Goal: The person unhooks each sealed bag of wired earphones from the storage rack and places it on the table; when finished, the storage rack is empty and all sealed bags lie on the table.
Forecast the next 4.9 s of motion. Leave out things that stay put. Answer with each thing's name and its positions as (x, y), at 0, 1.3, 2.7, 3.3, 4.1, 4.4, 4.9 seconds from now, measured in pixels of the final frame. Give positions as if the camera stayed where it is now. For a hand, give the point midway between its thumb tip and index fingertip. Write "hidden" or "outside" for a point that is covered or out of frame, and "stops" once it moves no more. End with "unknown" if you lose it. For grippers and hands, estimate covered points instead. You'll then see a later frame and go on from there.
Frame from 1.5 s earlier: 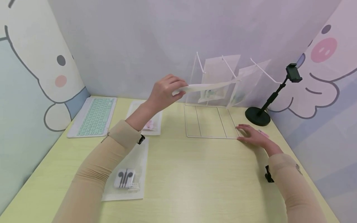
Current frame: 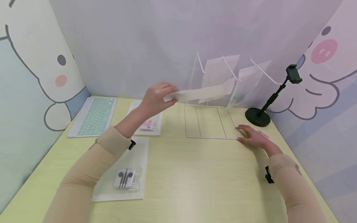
sealed bag with white earphones: (201, 94) (178, 120) (171, 153) (174, 161) (173, 166) stops
left hand: (177, 95) (159, 115) (156, 150) (157, 163) (159, 172) (159, 174) (169, 147)

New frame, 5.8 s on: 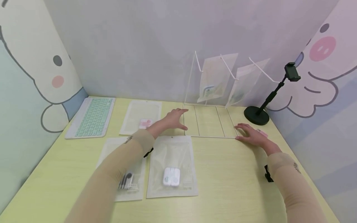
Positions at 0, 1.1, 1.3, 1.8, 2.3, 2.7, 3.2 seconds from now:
right hand: (238, 133) (237, 133) (238, 131) (228, 116) (229, 92) (230, 82) (232, 77)

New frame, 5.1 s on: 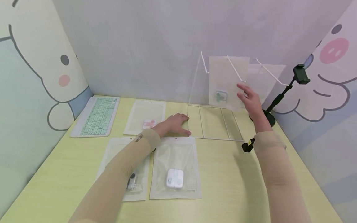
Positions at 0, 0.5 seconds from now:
right hand: (240, 88) (249, 89)

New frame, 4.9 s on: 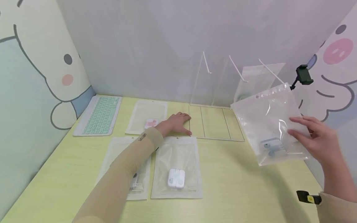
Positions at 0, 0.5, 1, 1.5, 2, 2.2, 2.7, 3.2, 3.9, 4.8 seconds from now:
sealed bag with blue earphones: (271, 125) (261, 143) (244, 156) (235, 164) (229, 172) (228, 173) stops
right hand: (294, 127) (280, 141) (256, 151) (244, 158) (240, 169) (238, 171) (235, 174) (244, 154) (261, 114) (275, 86)

